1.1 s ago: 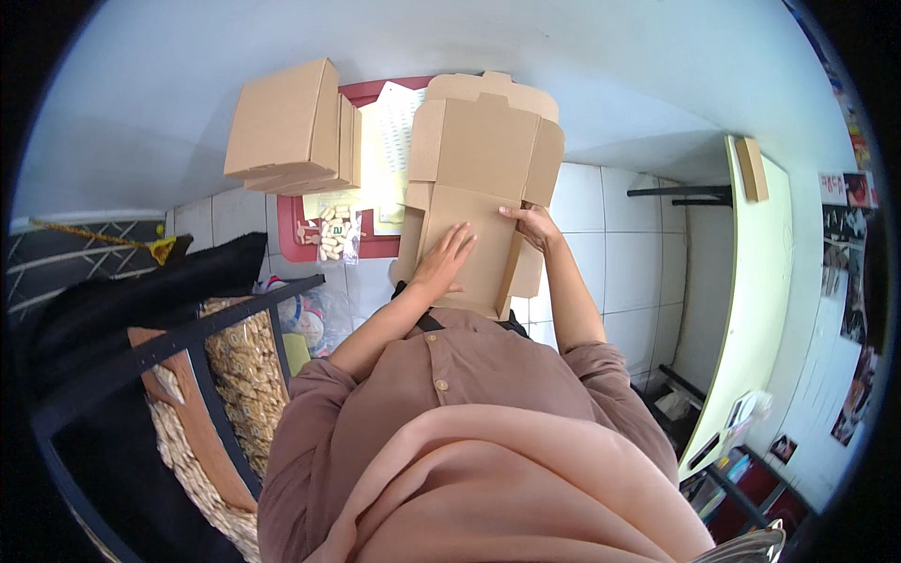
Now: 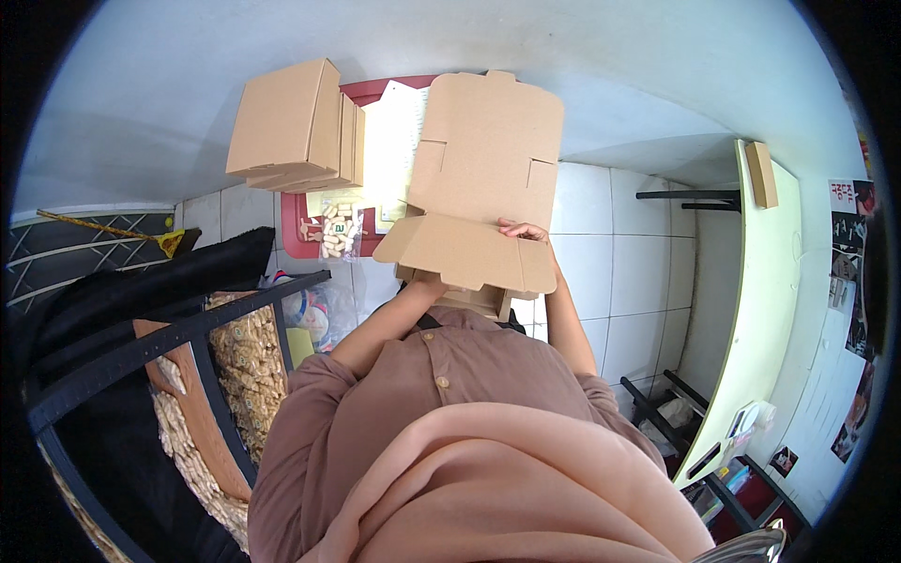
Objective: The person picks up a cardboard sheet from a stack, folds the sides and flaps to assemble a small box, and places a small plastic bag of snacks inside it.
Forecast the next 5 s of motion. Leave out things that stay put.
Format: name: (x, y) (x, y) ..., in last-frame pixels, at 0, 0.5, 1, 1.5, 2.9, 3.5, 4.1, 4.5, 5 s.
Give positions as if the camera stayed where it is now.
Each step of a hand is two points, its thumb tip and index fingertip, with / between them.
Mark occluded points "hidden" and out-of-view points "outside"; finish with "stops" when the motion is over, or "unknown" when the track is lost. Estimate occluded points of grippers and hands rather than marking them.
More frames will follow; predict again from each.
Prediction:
folding cardboard box: (467, 253) (472, 247) (475, 214) (464, 213) (467, 209) (469, 211) (468, 214) (469, 207) (473, 207)
left hand: (460, 290)/(463, 240) (460, 288)/(469, 236) (441, 222)/(407, 213) (419, 208)/(411, 187) (440, 211)/(440, 205) (441, 209)/(453, 189) (432, 210)/(437, 209) (435, 200)/(439, 199) (441, 197)/(441, 199)
right hand: (512, 236)/(508, 236) (511, 219)/(513, 207) (524, 219)/(546, 222) (507, 224)/(531, 194) (515, 215)/(523, 203) (500, 224)/(493, 211) (497, 226)/(497, 226) (498, 216)/(497, 211) (502, 205)/(504, 206)

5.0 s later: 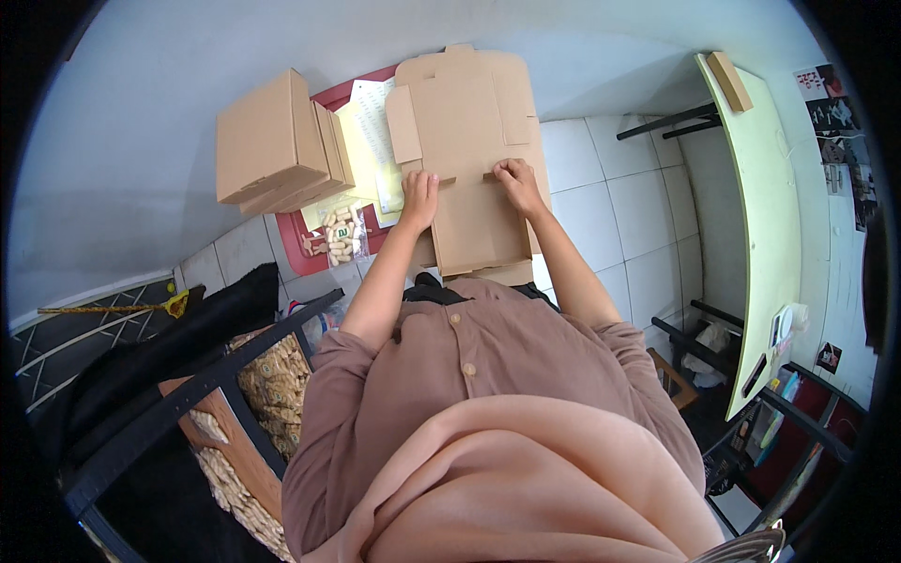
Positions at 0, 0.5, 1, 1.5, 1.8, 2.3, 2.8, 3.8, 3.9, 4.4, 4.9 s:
small clear bag of snacks: (345, 234) (345, 234) (345, 234) (346, 227) (378, 237) (438, 234) (461, 225) (454, 275) (455, 277) (462, 280) (464, 240)
left hand: (435, 176)/(434, 178) (437, 177)/(432, 179) (383, 201)/(363, 195) (358, 248)/(330, 237) (390, 262)/(360, 233) (422, 206)/(411, 193) (440, 212)/(448, 209) (432, 273)/(411, 231) (435, 282)/(424, 241) (455, 294)/(442, 259) (442, 257)/(427, 238)
right hand: (496, 168)/(497, 169) (496, 170)/(494, 169) (518, 165)/(523, 155) (500, 185)/(506, 169) (424, 208)/(419, 196) (454, 199)/(447, 193) (476, 191)/(471, 183) (474, 276)/(476, 234) (476, 283)/(480, 237) (477, 293)/(486, 256) (468, 243)/(487, 220)

